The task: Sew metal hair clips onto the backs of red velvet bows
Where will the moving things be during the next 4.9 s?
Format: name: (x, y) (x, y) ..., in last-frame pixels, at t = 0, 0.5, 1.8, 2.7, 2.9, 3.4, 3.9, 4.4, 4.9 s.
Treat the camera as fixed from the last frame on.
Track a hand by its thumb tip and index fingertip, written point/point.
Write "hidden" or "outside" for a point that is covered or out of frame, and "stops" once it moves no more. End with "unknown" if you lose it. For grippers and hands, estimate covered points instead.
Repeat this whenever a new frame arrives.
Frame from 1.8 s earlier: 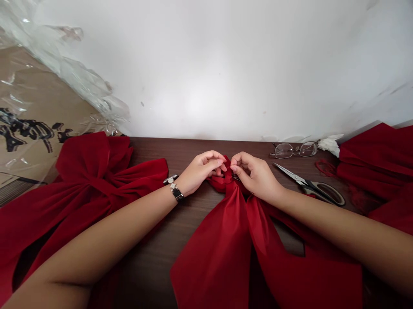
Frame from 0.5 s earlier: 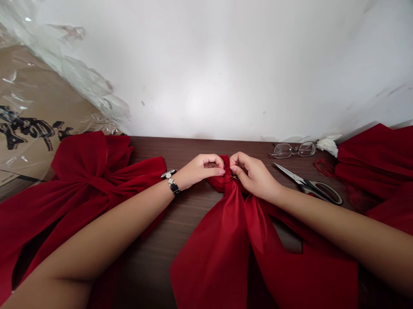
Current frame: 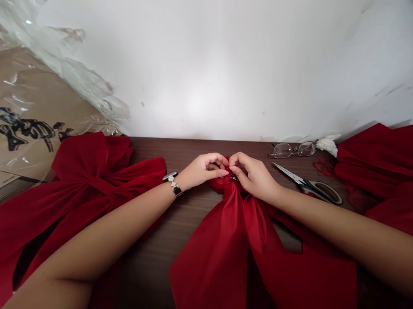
left hand: (230, 175)/(229, 168) (229, 169)/(224, 172) (226, 163)/(222, 166) (224, 160)/(222, 166) (227, 167)/(227, 166) (228, 168)/(224, 171) (227, 166)/(222, 172) (228, 174)/(222, 180) (218, 157)/(215, 167)
right hand: (232, 168)/(233, 170) (230, 165)/(233, 169) (230, 165)/(233, 170) (229, 166)/(233, 170) (229, 166)/(233, 171) (229, 167)/(233, 171) (230, 165)/(233, 170) (230, 161)/(234, 166) (232, 159)/(235, 163)

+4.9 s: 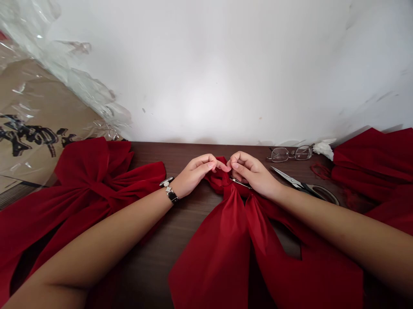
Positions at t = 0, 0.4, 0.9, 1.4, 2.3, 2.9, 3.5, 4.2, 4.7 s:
left hand: (217, 162)/(214, 171) (226, 174)/(225, 173) (227, 176)/(226, 174) (227, 171)/(226, 174) (228, 173)/(228, 177) (229, 171)/(227, 177) (226, 177)/(225, 175) (225, 175)/(223, 173) (227, 175)/(222, 171)
right hand: (231, 163)/(233, 168) (230, 168)/(233, 171) (231, 171)/(236, 169) (232, 170)/(239, 170) (232, 165)/(231, 165) (228, 170)/(230, 174) (229, 182)/(232, 186) (223, 179)/(223, 179) (226, 176)/(226, 178)

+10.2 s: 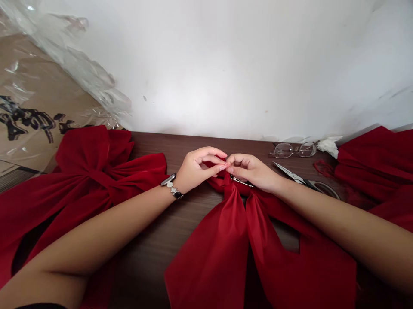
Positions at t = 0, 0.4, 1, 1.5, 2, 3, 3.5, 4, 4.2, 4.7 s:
left hand: (225, 167)/(225, 157) (226, 167)/(224, 156) (220, 170)/(222, 162) (219, 180)/(222, 183) (223, 184)/(221, 189) (218, 167)/(211, 166) (216, 171)/(221, 169) (216, 177)/(217, 175) (219, 182)/(219, 178) (223, 182)/(221, 181)
right hand: (225, 170)/(227, 171) (227, 167)/(229, 170) (231, 165)/(233, 167) (231, 169)/(233, 172) (232, 164)/(235, 169) (232, 166)/(236, 167) (235, 164)/(233, 158) (234, 169)/(235, 167) (232, 171)/(233, 167) (230, 180)/(225, 182)

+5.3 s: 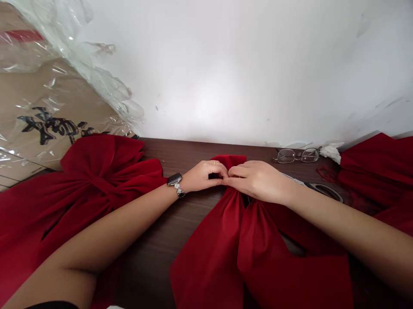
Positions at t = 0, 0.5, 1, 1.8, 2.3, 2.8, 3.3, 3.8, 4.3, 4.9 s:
red velvet bow: (234, 210) (234, 210) (230, 204) (235, 202) (233, 207) (235, 208) (237, 209) stops
metal hair clip: hidden hidden (243, 183) (249, 179) (247, 187) (248, 190) (250, 195) (251, 198) (251, 198) (250, 195)
left hand: (227, 182)/(226, 182) (228, 181)/(226, 180) (226, 168)/(221, 171) (226, 160)/(225, 165) (231, 167)/(227, 172) (232, 169)/(229, 173) (237, 176)/(235, 180) stops
right hand: (231, 181)/(225, 184) (230, 177)/(229, 181) (231, 165)/(231, 171) (238, 160)/(238, 166) (237, 162)/(240, 168) (238, 166)/(241, 170) (234, 169)/(236, 173) (235, 171)/(237, 175) (233, 172)/(236, 175) (233, 173)/(234, 174)

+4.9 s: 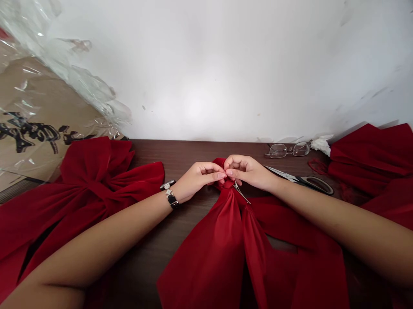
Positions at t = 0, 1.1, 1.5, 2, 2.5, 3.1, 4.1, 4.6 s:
left hand: (227, 175)/(226, 180) (226, 174)/(225, 178) (225, 172)/(224, 175) (226, 175)/(225, 175) (227, 174)/(225, 177) (226, 174)/(225, 176) (224, 173)/(216, 165) (221, 168)/(221, 170)
right hand: (224, 172)/(226, 172) (225, 175)/(226, 173) (225, 177)/(226, 172) (224, 178)/(226, 174) (223, 180)/(226, 176) (223, 179)/(226, 176) (223, 177)/(223, 177) (223, 173)/(226, 173)

